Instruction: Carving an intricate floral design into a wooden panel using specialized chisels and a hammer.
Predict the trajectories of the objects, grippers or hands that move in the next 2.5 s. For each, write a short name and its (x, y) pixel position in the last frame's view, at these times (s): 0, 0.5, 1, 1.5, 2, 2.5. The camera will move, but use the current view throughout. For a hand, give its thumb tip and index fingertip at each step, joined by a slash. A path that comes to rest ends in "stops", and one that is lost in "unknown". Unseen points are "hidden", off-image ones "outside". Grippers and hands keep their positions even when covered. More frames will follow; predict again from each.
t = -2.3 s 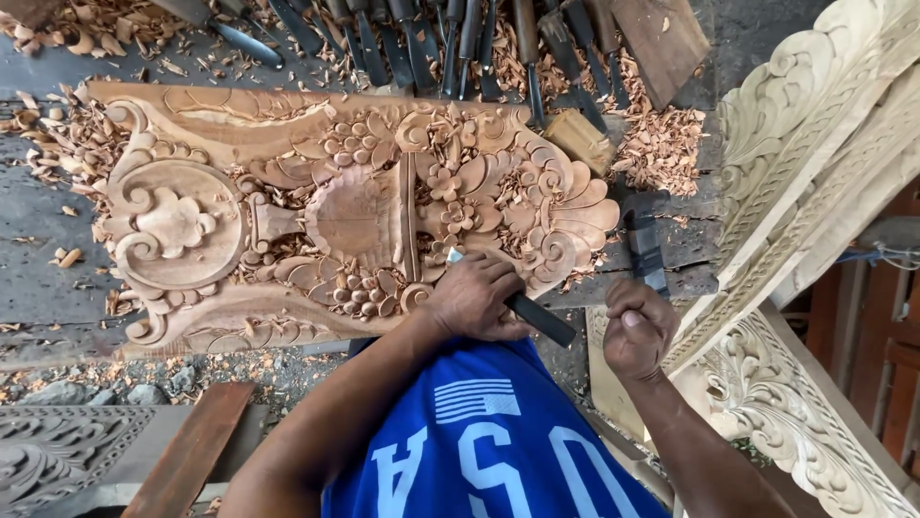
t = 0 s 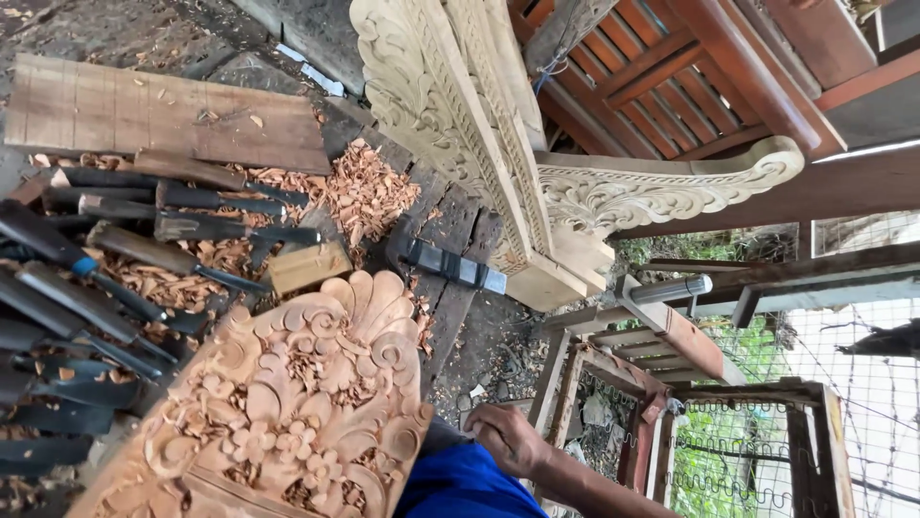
hammer with black-banded metal head: (448, 265) (448, 265) (448, 265) (448, 265) (448, 265) (485, 301)
right hand: (481, 426)/(470, 429) (404, 411)/(395, 410) (410, 420)/(403, 418) (430, 424)/(420, 424) (440, 371)/(428, 375) (459, 314)/(450, 316)

